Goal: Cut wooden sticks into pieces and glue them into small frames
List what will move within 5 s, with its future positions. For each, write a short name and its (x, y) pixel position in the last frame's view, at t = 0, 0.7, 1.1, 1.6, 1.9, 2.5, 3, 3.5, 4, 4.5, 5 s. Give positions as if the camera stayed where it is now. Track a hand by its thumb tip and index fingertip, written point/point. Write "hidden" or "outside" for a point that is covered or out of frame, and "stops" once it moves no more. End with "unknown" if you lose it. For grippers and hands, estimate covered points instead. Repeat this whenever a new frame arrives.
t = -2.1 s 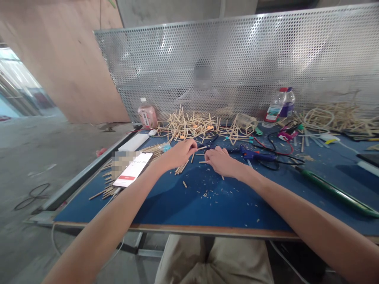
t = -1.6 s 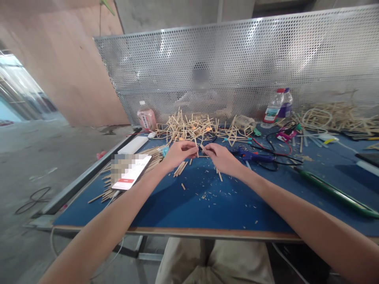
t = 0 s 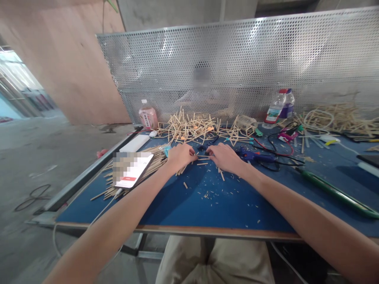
bunch of short wooden sticks: (203, 158) (205, 160) hidden hidden hidden hidden (201, 148) (202, 148) (204, 153) (204, 154) (198, 149)
left hand: (198, 158)/(195, 155) (199, 163)/(197, 163) (199, 166)/(197, 165) (200, 155)/(198, 158) (204, 160)/(201, 162) (196, 167)/(196, 169) (203, 147)/(205, 149) (205, 147)/(206, 148) (208, 152)/(210, 149) (209, 151)/(211, 151) (203, 145)/(203, 146)
right hand: (211, 156)/(208, 154) (217, 158)/(214, 160) (215, 151)/(213, 153) (210, 150)/(207, 143) (211, 149)/(207, 146) (208, 153)/(209, 154) (206, 151)/(204, 154) (204, 157)/(205, 150) (205, 164)/(200, 142) (206, 166)/(198, 144) (206, 166)/(202, 160)

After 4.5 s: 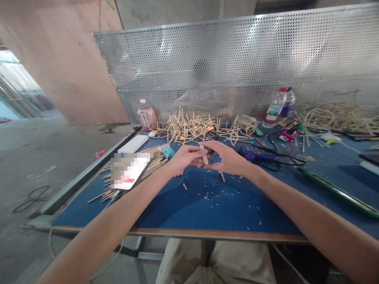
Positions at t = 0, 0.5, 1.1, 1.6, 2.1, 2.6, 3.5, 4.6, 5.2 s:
bunch of short wooden sticks: (204, 155) (198, 149) (198, 150) (201, 152) (202, 154) (206, 163) (204, 154) stops
left hand: (209, 152)/(211, 151) (202, 145)/(202, 146) (203, 147)/(203, 149) (205, 148)/(205, 149) (207, 151)/(207, 152) (213, 161)/(212, 164) (209, 152)/(209, 153) stops
right hand: (206, 166)/(198, 144) (206, 167)/(202, 161) (209, 165)/(209, 170) (207, 152)/(208, 151) (212, 157)/(210, 158) (221, 168)/(221, 168) (207, 155)/(212, 151) (230, 166)/(226, 166) (221, 158)/(219, 159)

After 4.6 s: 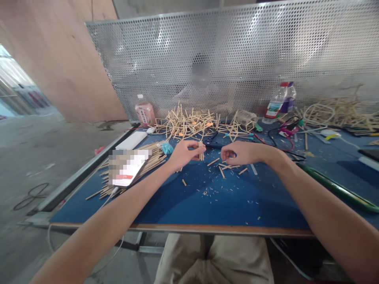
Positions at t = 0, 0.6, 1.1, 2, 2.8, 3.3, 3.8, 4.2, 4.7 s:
short wooden stick: (213, 162) (213, 162) (208, 141) hidden hidden hidden (214, 136) (208, 152) hidden
left hand: (207, 149)/(207, 149) (206, 149)/(206, 148) (203, 144)/(205, 143) (206, 156)/(207, 156) (207, 156)/(205, 161) (208, 157)/(205, 161) (207, 156)/(207, 159) (206, 155)/(204, 161) (205, 154)/(204, 161)
right hand: (230, 162)/(226, 162) (220, 154)/(218, 155) (213, 144)/(214, 145) (206, 150)/(202, 148) (205, 149)/(204, 150) (207, 148)/(206, 150) (221, 131)/(219, 134) (209, 146)/(208, 147) (207, 148)/(207, 148)

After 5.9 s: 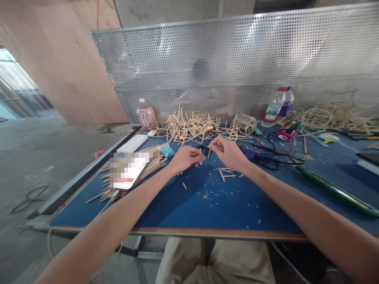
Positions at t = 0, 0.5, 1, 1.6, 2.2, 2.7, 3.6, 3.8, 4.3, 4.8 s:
bunch of short wooden sticks: (200, 157) (183, 162) (180, 169) hidden hidden hidden hidden hidden hidden hidden
short wooden stick: (209, 152) (202, 160) stops
left hand: (207, 159)/(203, 162) (191, 158)/(183, 159) (186, 166)/(182, 166) (199, 160)/(198, 164) (200, 165)/(201, 164) (205, 162)/(204, 160) (204, 164)/(201, 163) (204, 163)/(201, 165) stops
right hand: (210, 146)/(212, 148) (207, 155)/(209, 157) (206, 155)/(207, 156) (203, 157)/(202, 160) (202, 161)/(202, 164) (203, 162)/(205, 167) (207, 151)/(201, 153) (204, 157)/(197, 154) (203, 159)/(201, 149) (205, 160)/(202, 158)

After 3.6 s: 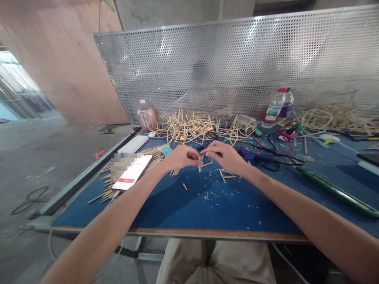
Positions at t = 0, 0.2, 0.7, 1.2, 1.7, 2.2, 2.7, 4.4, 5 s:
small bunch of short wooden sticks: (200, 164) (201, 164) (202, 164) (201, 163) (201, 163) (193, 157) (179, 167) stops
left hand: (204, 165)/(201, 163) (204, 164)/(201, 165) (204, 164)/(199, 168) (205, 164)/(201, 167) (205, 164)/(201, 168) (197, 157)/(190, 162) (185, 164)/(177, 168) unknown
right hand: (207, 152)/(201, 154) (204, 158)/(197, 155) (204, 160)/(201, 150) (205, 160)/(202, 158) (204, 161)/(202, 159) (206, 158)/(202, 153) (205, 158)/(202, 157) (274, 197)/(260, 189) (202, 167)/(198, 170)

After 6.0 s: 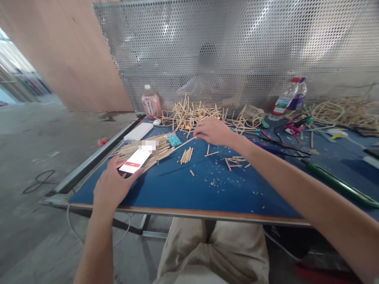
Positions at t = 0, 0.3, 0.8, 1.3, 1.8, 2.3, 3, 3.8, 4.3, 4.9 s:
long wooden stick: (176, 148) (201, 136) (204, 135) (193, 111) (194, 114) (199, 122) (200, 122) (201, 121) (211, 127) (207, 121)
short wooden stick: (208, 149) (208, 149) (208, 149) (208, 150) (209, 135) (208, 135) (205, 141) (205, 141) (209, 148) (205, 141)
left hand: (141, 166)/(119, 156) (142, 167)/(125, 154) (197, 146)/(193, 138) (191, 117)/(196, 124) (199, 124)/(202, 124) (207, 130)/(207, 131) (206, 132)/(206, 131) (209, 135)/(209, 138) (214, 144)/(214, 144) (210, 140)/(210, 138)
right hand: (197, 135)/(196, 139) (227, 129)/(225, 132) (224, 127)/(222, 130) (210, 147)/(209, 149) (213, 134)/(212, 134) (210, 139)/(211, 134) (207, 143)/(207, 129) (213, 132)/(209, 131) (210, 138)/(209, 140) (224, 138)/(222, 135)

